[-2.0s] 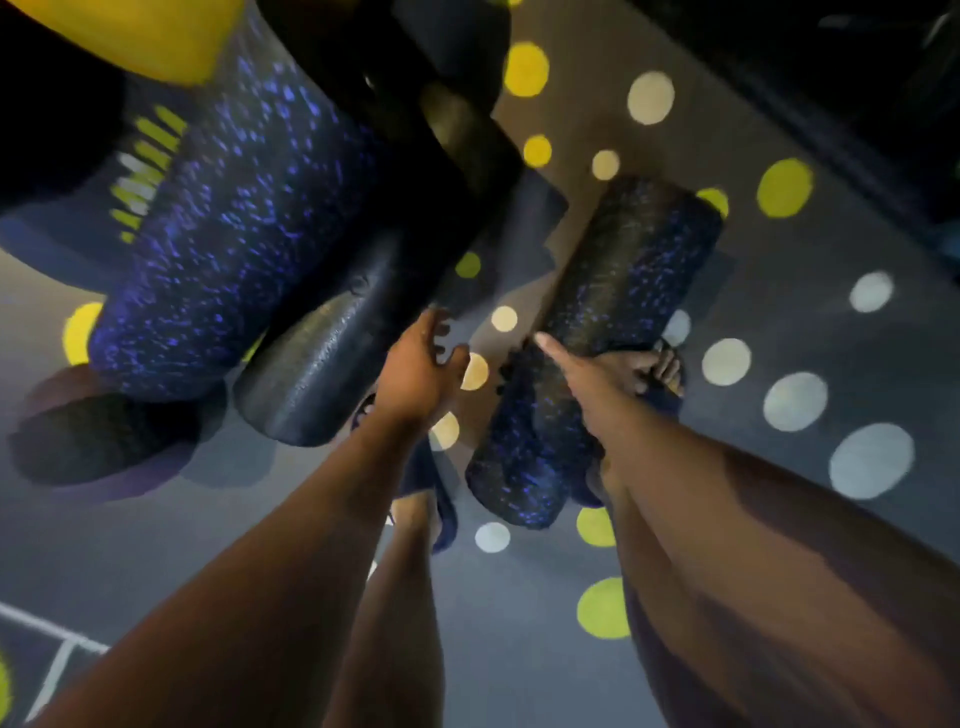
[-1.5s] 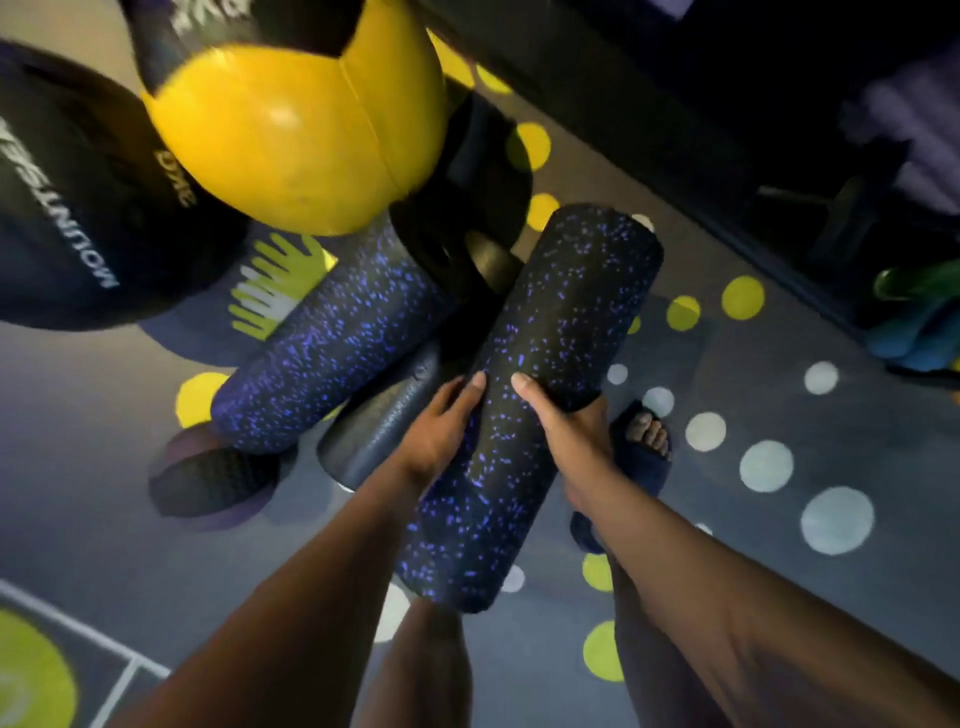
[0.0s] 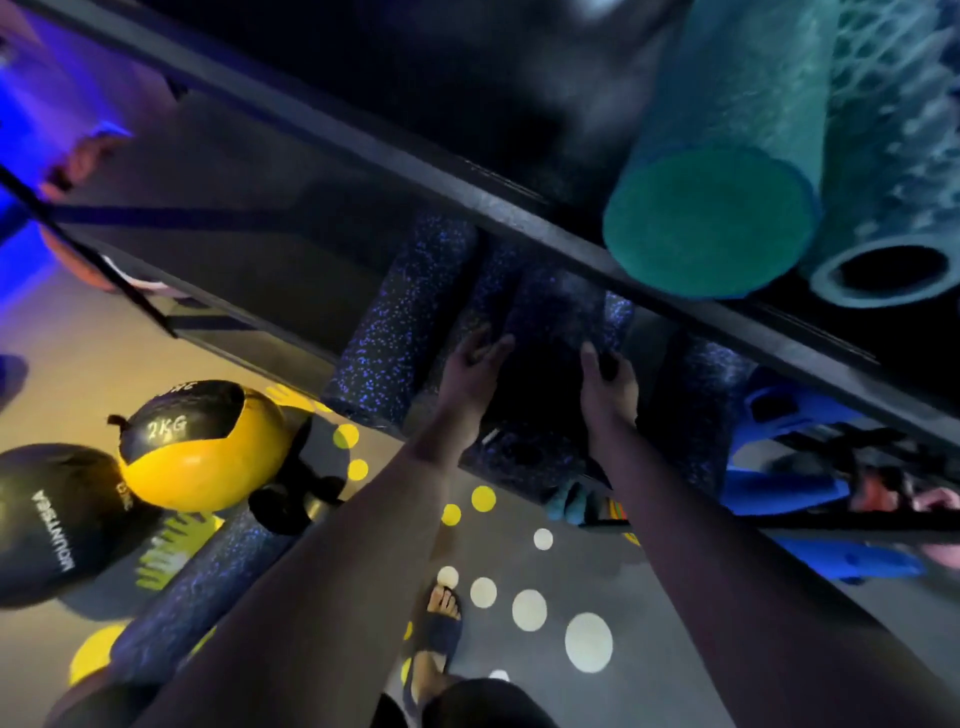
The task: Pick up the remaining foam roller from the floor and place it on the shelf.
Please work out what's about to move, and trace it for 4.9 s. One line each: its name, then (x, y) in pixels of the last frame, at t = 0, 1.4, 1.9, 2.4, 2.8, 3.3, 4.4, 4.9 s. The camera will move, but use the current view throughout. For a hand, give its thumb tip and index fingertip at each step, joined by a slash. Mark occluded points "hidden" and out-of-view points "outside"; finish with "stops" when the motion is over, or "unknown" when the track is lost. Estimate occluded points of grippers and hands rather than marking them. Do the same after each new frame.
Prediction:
blue-speckled black foam roller: (546, 375) hidden hidden hidden (524, 335) stops
blue-speckled black foam roller: (202, 588) (222, 564) (216, 601) (261, 528) (409, 523) (605, 464) (645, 409) hidden
left hand: (513, 345)/(502, 337) (174, 644)/(158, 577) (169, 647)/(158, 589) (16, 589)/(40, 547) (143, 675)/(193, 619) (565, 608)/(540, 583) (430, 517)/(444, 523) (18, 702)/(44, 690)
right hand: (584, 345)/(604, 352) (180, 598)/(224, 606) (223, 592)/(226, 606) (44, 593)/(150, 560) (217, 680)/(277, 645) (651, 508)/(671, 494) (572, 563)/(581, 560) (141, 697)/(180, 674)

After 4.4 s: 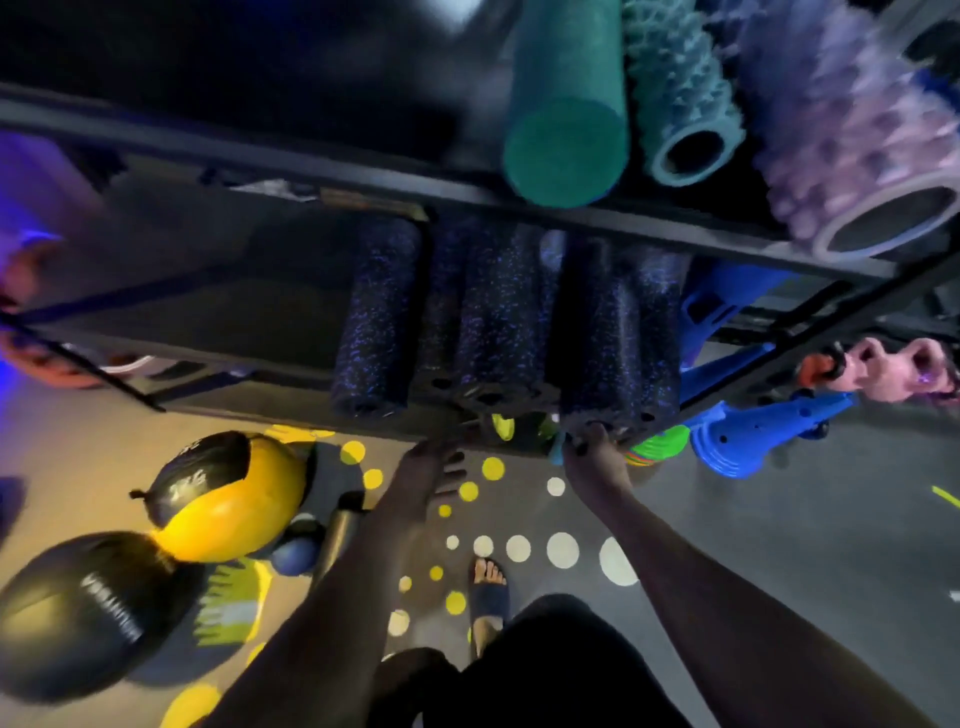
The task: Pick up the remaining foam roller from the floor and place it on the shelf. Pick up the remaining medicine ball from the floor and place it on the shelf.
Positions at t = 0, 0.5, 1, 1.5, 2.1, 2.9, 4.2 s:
blue-speckled black foam roller: (600, 333) hidden hidden hidden (610, 315) (610, 315) hidden
plain black foam roller: (339, 537) (339, 537) (350, 584) (317, 599) (398, 433) (573, 341) hidden
left hand: (451, 442)/(464, 445) (158, 706)/(176, 692) (301, 618)/(310, 623) (263, 661)/(270, 658) (329, 561)/(332, 502) (591, 332)/(537, 354) outside
right hand: (570, 447)/(578, 444) (259, 673)/(284, 651) (304, 633)/(352, 616) (267, 651)/(321, 621) (353, 500)/(402, 473) (643, 318)/(623, 331) outside/(34, 711)

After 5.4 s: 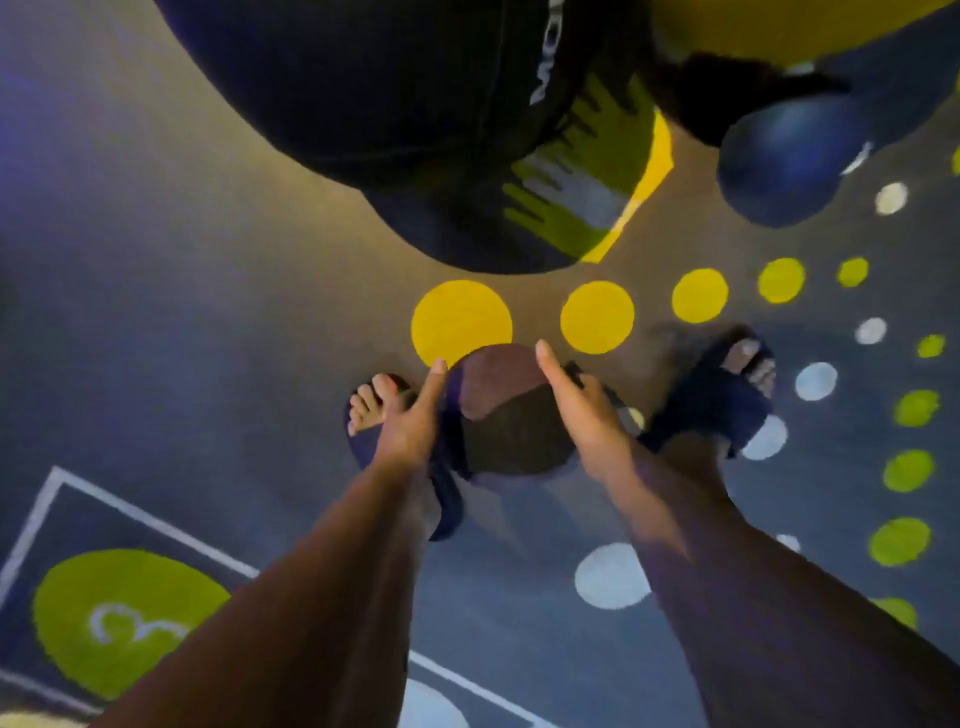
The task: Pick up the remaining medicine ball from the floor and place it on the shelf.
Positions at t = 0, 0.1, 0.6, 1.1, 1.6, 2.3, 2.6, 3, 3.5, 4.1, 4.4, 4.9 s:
purple and black medicine ball: (507, 411) (510, 409) outside hidden hidden hidden hidden hidden hidden hidden hidden hidden
left hand: (432, 351)/(399, 380) (454, 353)/(445, 387) unknown

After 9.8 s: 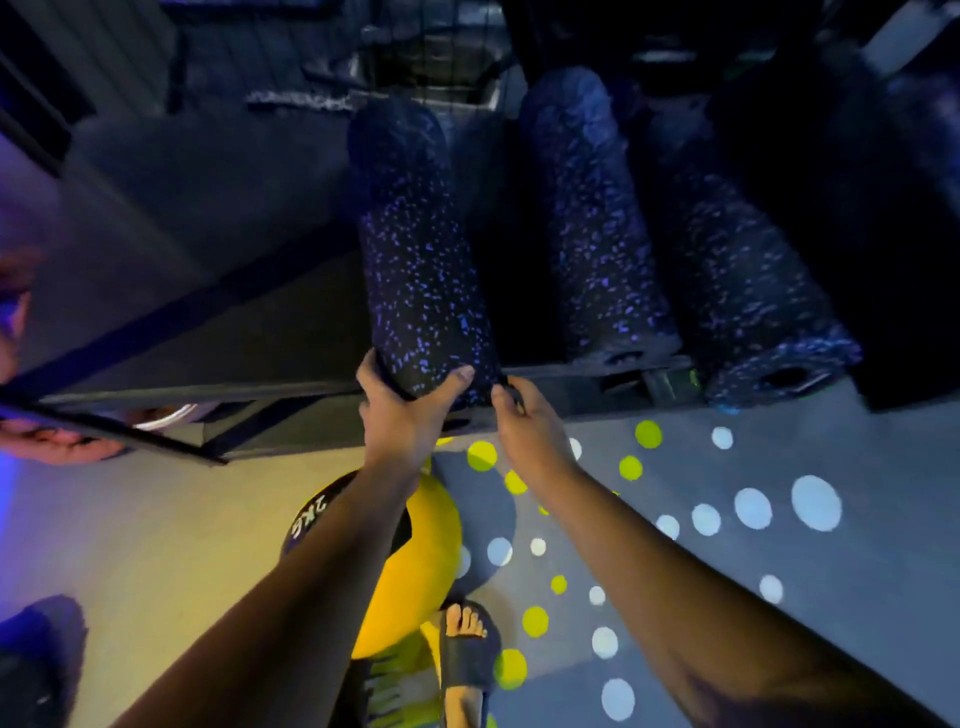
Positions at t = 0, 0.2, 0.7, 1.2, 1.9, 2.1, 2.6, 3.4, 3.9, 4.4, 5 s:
blue-speckled black foam roller: (423, 252) (513, 236) (574, 209) (570, 230) stops
yellow and black 2KG medicine ball: (382, 555) (382, 555) (382, 555) (382, 555) (374, 551) (351, 581) (243, 326) (386, 217) stops
left hand: (475, 369)/(383, 345) (548, 342)/(459, 301) (633, 314)/(531, 279) (411, 407)/(414, 402) (278, 557)/(296, 560) (239, 588)/(265, 582) outside/(10, 351) (318, 290)/(285, 230) outside outside outside
right hand: (496, 387)/(498, 380) (566, 360)/(569, 350) (637, 336)/(642, 326) (525, 415)/(533, 403) (418, 477)/(431, 469) (416, 500)/(435, 486) (322, 152)/(365, 161) (420, 240)/(466, 187) (272, 627)/(287, 622) outside/(237, 682) (293, 655)/(305, 670)

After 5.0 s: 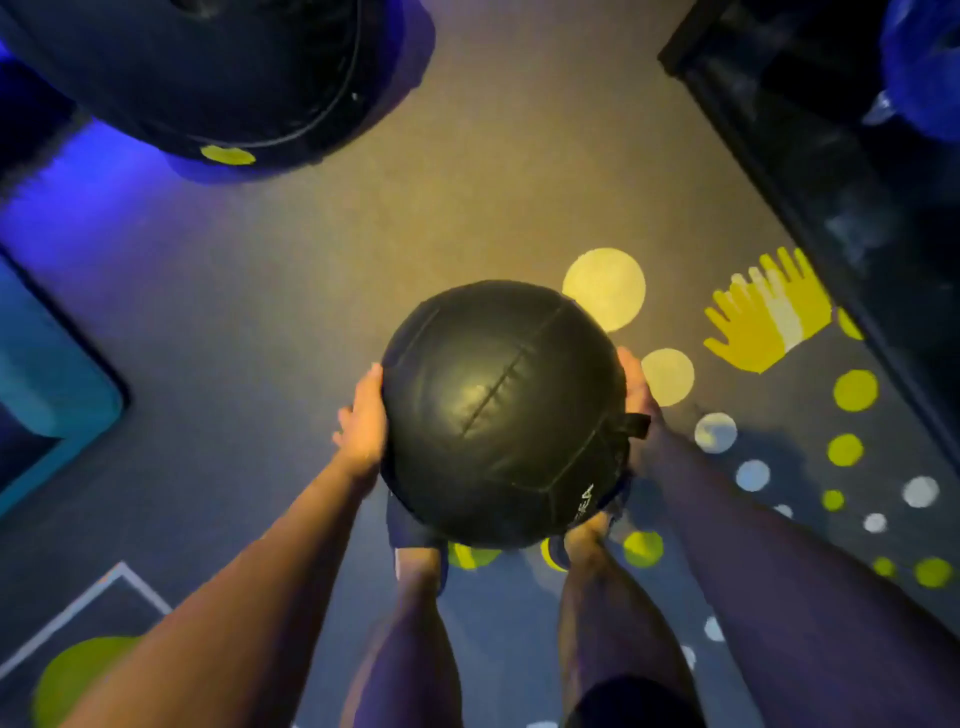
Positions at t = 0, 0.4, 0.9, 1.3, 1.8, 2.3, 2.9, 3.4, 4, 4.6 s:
large black MOUNTSEA medicine ball: (504, 413) (540, 401) hidden hidden outside outside outside outside hidden hidden
left hand: (365, 356)/(384, 370) (392, 325)/(418, 343) unknown
right hand: (617, 350)/(585, 368) (706, 358)/(651, 369) unknown

